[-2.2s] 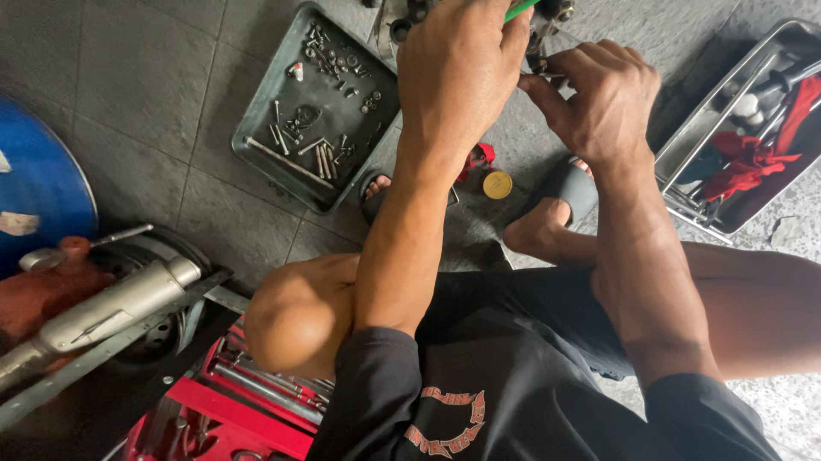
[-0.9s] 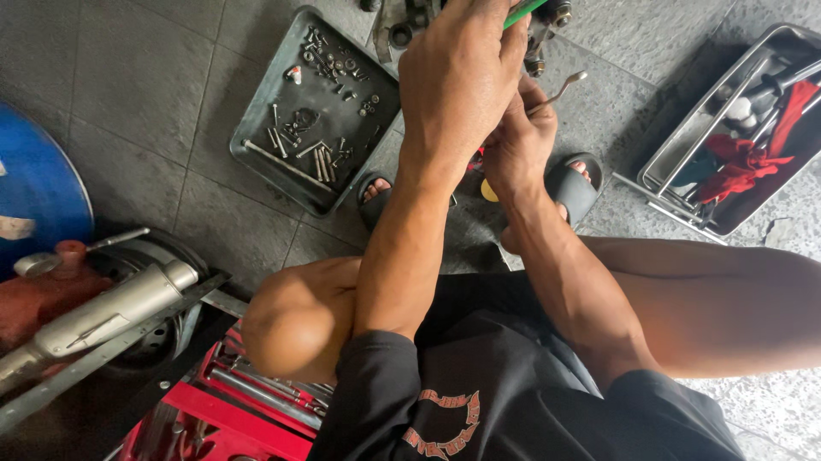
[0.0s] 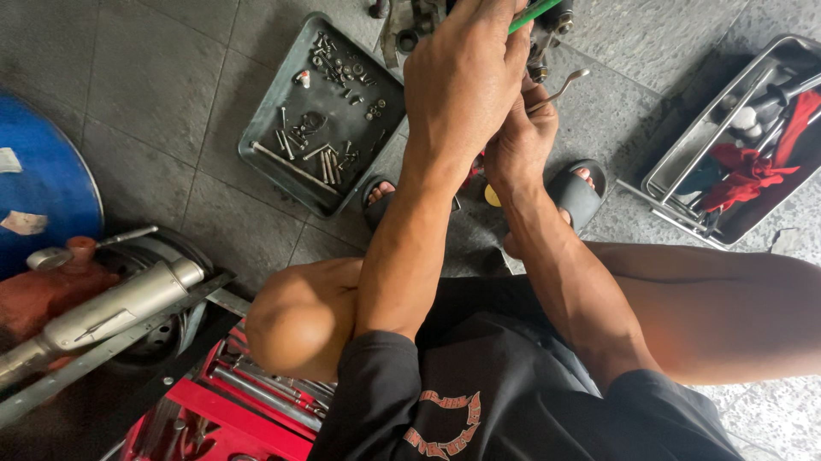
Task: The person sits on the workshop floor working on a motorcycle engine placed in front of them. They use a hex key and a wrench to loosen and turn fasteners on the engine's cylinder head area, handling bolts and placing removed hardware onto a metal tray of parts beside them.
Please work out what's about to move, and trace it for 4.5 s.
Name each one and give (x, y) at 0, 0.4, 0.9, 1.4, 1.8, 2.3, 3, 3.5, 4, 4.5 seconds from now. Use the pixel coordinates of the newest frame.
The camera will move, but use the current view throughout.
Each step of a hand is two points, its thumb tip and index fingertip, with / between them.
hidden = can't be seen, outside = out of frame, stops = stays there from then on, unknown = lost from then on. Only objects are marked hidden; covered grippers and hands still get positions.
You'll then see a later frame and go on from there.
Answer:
green hex key: (526, 17) (527, 12) (523, 11) (521, 12) (527, 9) (531, 11) (532, 33) (536, 23) (525, 9) (528, 8)
silver offset ring wrench: (540, 104) (541, 104) (538, 102) (537, 101) (528, 100) (553, 93) (544, 105) (550, 107) (541, 100) (538, 98)
right hand: (512, 82)/(505, 74) (512, 82)/(503, 81) (505, 81)/(498, 77) (505, 82)/(499, 79) (516, 103)/(513, 96) (533, 94)/(545, 96) (523, 105)/(539, 117) (525, 104)/(540, 116) (508, 81)/(504, 79) (506, 80)/(500, 74)

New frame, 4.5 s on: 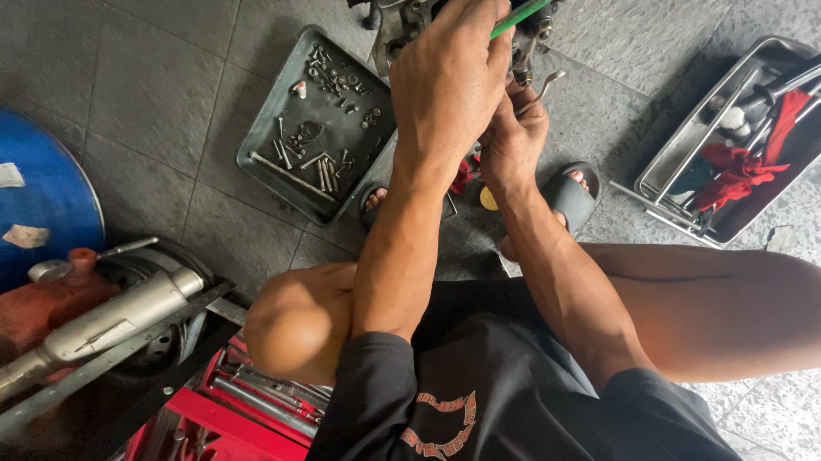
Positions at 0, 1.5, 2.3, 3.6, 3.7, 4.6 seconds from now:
green hex key: (513, 18) (421, 31) (406, 129) hidden hidden (454, 110)
silver offset ring wrench: (529, 104) (523, 106) (595, 86) (459, 40) (460, 40) (489, 40)
left hand: (507, 27)/(499, 2) (439, 14)/outside (428, 91)/(431, 86) (474, 82)/(489, 81) (477, 82)/(488, 95) (487, 83)/(489, 81)
right hand: (497, 87)/(491, 82) (492, 82)/(493, 90) (529, 69)/(545, 60) (469, 54)/outside (469, 56)/(475, 3) (479, 48)/(493, 4)

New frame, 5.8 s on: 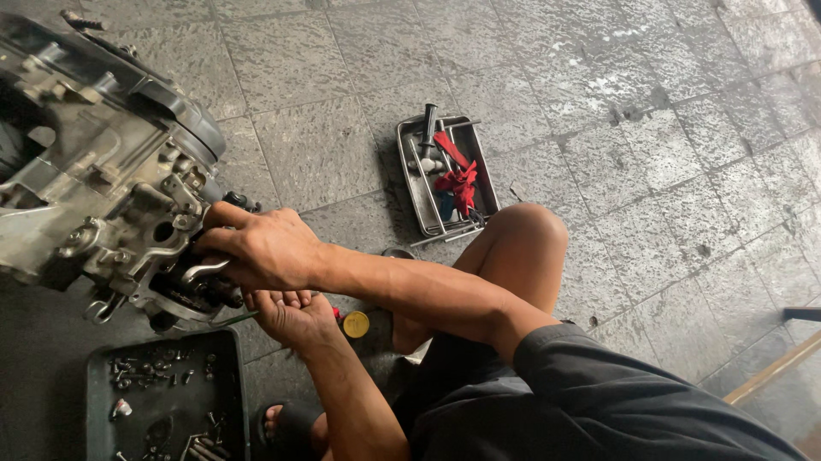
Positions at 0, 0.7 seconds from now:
silver offset ring wrench: (221, 266) (228, 247)
right hand: (217, 278)/(199, 249) (226, 255)/(198, 233)

